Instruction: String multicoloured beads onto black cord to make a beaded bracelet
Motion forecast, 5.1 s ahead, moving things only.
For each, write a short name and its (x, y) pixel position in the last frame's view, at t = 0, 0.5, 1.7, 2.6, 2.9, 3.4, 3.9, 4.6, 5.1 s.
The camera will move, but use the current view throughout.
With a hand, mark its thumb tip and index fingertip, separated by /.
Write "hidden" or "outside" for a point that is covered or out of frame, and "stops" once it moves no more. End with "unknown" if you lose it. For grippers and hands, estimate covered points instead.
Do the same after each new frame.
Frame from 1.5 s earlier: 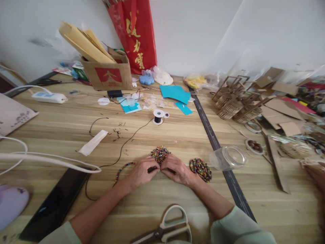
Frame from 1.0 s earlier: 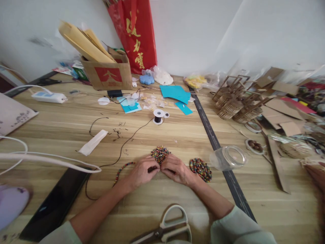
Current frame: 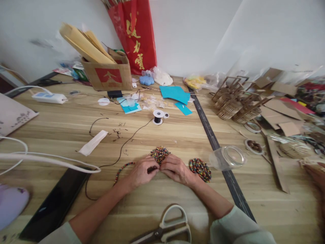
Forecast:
left hand: (157, 168)/(159, 171) (157, 168)/(158, 171) (157, 168)/(158, 170) (158, 169)/(160, 163) (157, 169)/(159, 168) stops

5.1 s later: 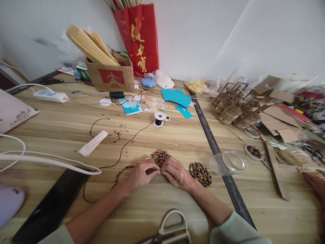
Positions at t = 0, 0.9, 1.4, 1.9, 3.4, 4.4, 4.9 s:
black cord strung with beads: (122, 170) (121, 171) (118, 163) (110, 166) (125, 168) (127, 166) (126, 166)
left hand: (159, 170)/(159, 173) (151, 157)/(150, 160) (150, 154)/(148, 158) (150, 154)/(144, 158) (162, 181)/(164, 185) (161, 171)/(162, 173) (161, 171)/(162, 174)
right hand: (162, 173)/(160, 174) (175, 154)/(171, 146) (175, 153)/(171, 148) (174, 161)/(173, 164) (173, 162)/(170, 163) (166, 172)/(165, 172) (166, 173)/(165, 173)

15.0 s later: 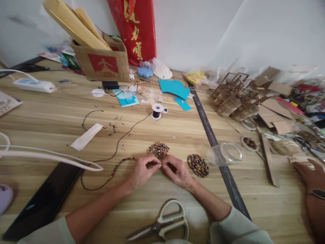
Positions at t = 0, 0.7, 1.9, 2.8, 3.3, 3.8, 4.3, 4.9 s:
right hand: (163, 166)/(163, 169) (164, 164)/(164, 169) (163, 167)/(162, 170) (169, 157)/(169, 156) (169, 157)/(168, 156) (166, 159)/(162, 159) (162, 159)/(158, 159) (163, 163)/(160, 162)

